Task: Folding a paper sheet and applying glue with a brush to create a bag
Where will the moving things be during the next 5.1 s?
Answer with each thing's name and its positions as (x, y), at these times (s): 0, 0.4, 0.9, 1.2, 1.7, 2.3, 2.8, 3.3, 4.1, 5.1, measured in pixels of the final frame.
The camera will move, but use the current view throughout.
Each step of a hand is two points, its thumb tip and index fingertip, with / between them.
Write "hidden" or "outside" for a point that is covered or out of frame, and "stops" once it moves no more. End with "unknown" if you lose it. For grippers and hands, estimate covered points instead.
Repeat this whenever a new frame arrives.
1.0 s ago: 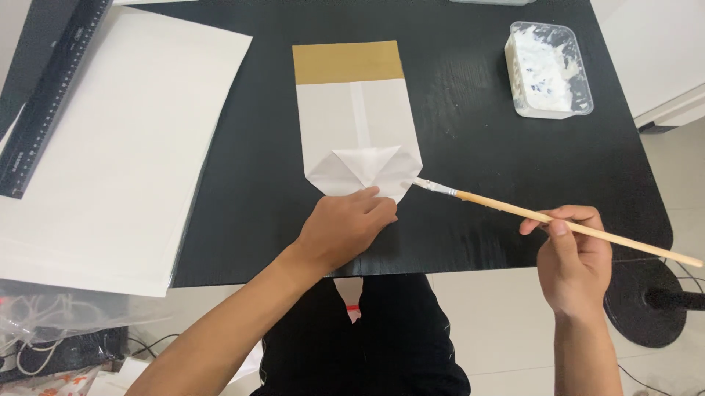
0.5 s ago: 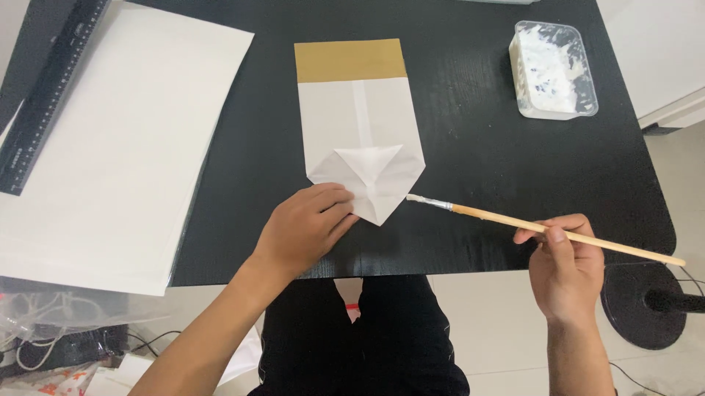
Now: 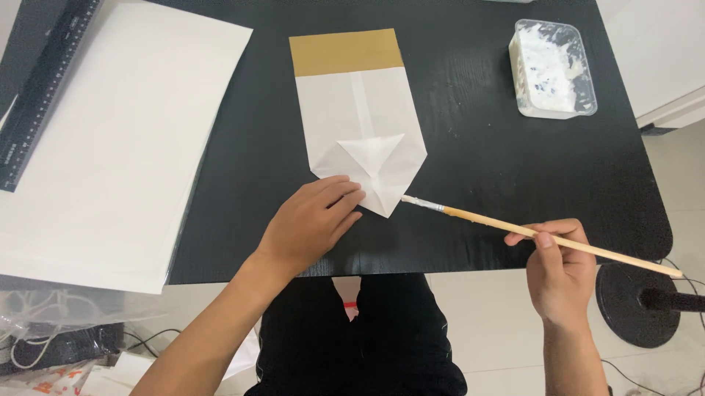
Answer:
long wooden glue brush: (541, 235) (532, 243) (540, 248) (547, 247) (543, 254) (551, 249) (553, 233) (550, 221) (549, 235) (496, 251)
left hand: (358, 214)/(361, 195) (359, 213)/(361, 200) (358, 212)/(360, 200) (357, 211)/(361, 197) (357, 212)/(359, 200) (359, 214)/(358, 203) (356, 211)/(358, 201) (358, 212)/(358, 201) (357, 212)/(358, 200) (321, 200)/(333, 193)
right hand: (543, 233)/(537, 232) (529, 240)/(525, 237) (527, 245)/(527, 240) (531, 242)/(530, 237) (520, 249)/(520, 247) (521, 238)/(523, 234) (548, 228)/(539, 225) (533, 212)/(538, 219) (511, 223)/(519, 225) (445, 232)/(447, 228)

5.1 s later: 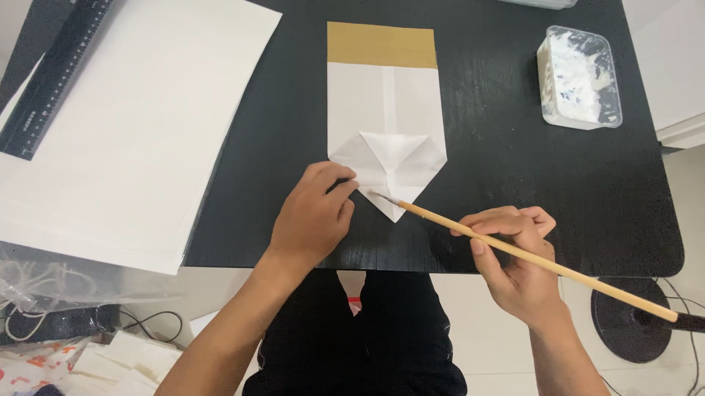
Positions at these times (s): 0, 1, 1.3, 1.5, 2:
long wooden glue brush: (524, 255) (523, 280) (549, 231) (536, 204) (521, 219)
right hand: (471, 233)/(474, 229) (473, 261)/(473, 261) (522, 224)/(524, 221) (487, 194)/(488, 200) (453, 206)/(448, 209)

